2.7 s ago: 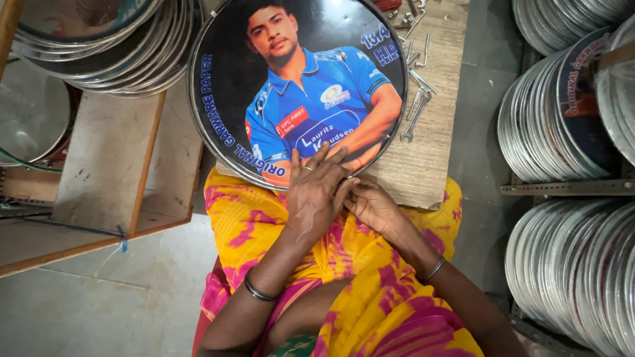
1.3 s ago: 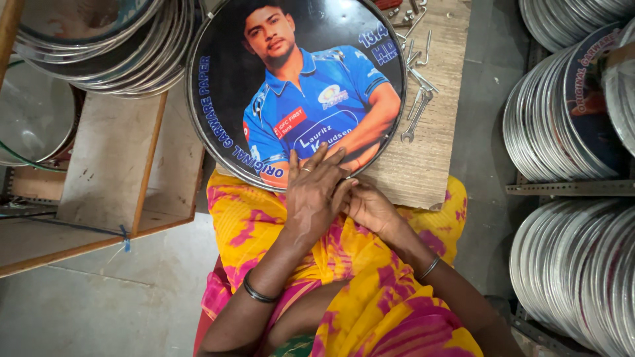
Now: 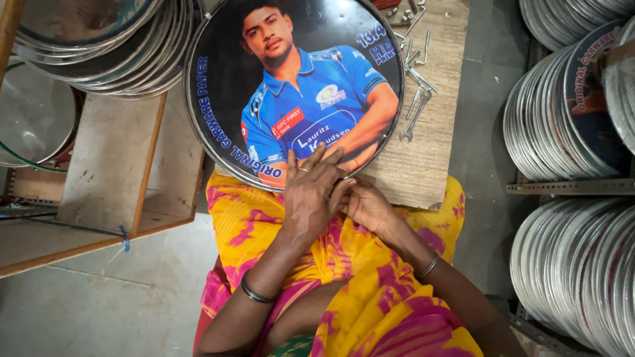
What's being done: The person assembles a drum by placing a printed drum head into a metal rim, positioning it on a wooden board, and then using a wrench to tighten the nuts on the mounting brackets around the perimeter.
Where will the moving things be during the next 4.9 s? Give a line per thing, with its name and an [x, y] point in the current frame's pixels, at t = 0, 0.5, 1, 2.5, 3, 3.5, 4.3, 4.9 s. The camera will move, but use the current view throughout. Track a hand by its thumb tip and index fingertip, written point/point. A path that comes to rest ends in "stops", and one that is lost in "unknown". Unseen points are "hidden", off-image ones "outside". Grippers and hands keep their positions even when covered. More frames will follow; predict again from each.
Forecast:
right hand: [351, 180]/[344, 178] [354, 179]/[347, 183] [353, 180]/[350, 188] [355, 179]/[352, 186] [343, 192]/[346, 187] [344, 186]/[358, 172] [347, 186]/[363, 170] [350, 177]/[367, 162]

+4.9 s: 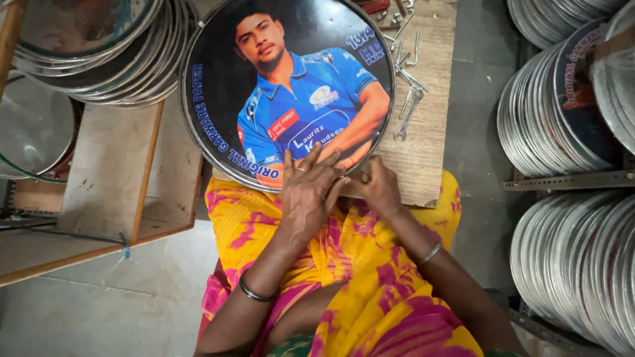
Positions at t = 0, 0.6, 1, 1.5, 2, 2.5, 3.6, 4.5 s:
right hand: [346, 178]/[362, 163] [362, 169]/[382, 165] [363, 166]/[381, 161] [356, 171]/[375, 161] [363, 166]/[360, 170] [347, 176]/[342, 183] [349, 178]/[344, 183] [348, 180]/[347, 187]

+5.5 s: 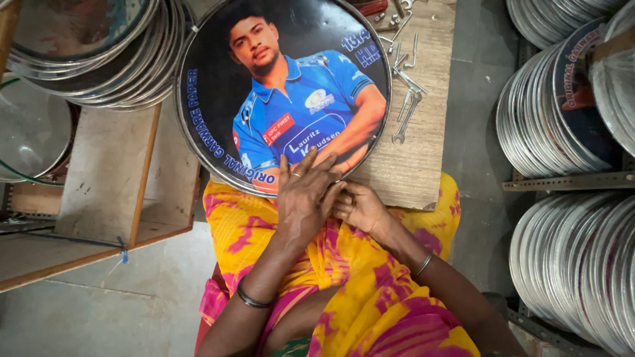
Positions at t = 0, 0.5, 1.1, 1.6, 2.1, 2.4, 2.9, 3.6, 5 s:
drum with printed portrait head and metal rim: [284, 93] [284, 94] [286, 97] [284, 105] [290, 105] [289, 100] [293, 98] [290, 95] [284, 97]
metal hook bolt: [413, 83] [413, 83] [413, 83] [413, 83] [413, 83] [413, 83] [413, 83] [413, 94] [398, 138]
left hand: [340, 186]/[338, 176] [340, 187]/[338, 178] [340, 190]/[337, 179] [307, 205]/[308, 189] [299, 212]/[288, 184] [356, 195]/[345, 149] [352, 181]/[360, 149] stops
right hand: [345, 180]/[343, 188] [346, 180]/[344, 187] [342, 182]/[342, 188] [368, 171]/[364, 173] [397, 146]/[389, 144] [375, 151]/[371, 135] [422, 102]/[420, 98] [421, 110]/[416, 110] [404, 140]/[399, 125]

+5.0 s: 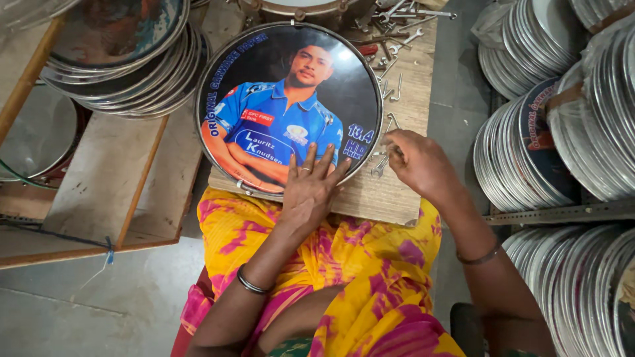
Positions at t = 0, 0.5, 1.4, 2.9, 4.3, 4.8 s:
metal hook bolt: [384, 148] [379, 147] [373, 144] [361, 164] [352, 161] [355, 163]
left hand: [339, 190]/[348, 160] [339, 190]/[347, 160] [341, 189]/[347, 159] [344, 182]/[350, 161] [350, 168]/[346, 160] [352, 166]/[347, 162]
right hand: [389, 154]/[385, 141] [385, 154]/[381, 141] [375, 151]/[375, 135] [366, 167]/[370, 158] [358, 165]/[356, 150] [361, 166]/[363, 148]

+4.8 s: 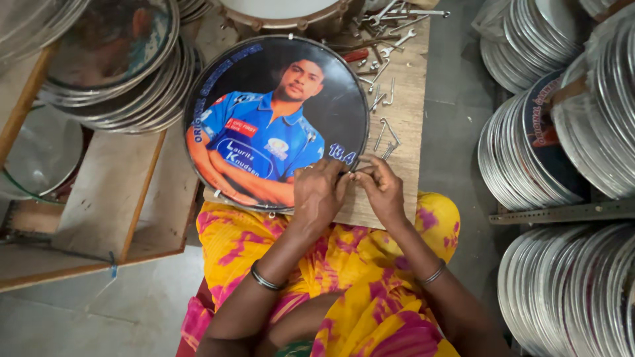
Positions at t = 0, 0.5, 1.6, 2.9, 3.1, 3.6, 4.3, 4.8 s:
drum with printed portrait head and metal rim: [276, 124] [280, 122] [279, 111] [288, 111] stops
left hand: [349, 176]/[344, 172] [358, 182]/[340, 151] [349, 170]/[340, 160] [354, 169]/[346, 163] stops
right hand: [360, 174]/[360, 156] [381, 156]/[380, 146] [376, 95]/[376, 101] [356, 181]/[350, 178] [357, 181]/[351, 177] [358, 175]/[343, 179] [357, 171]/[350, 186] [355, 170]/[348, 183]

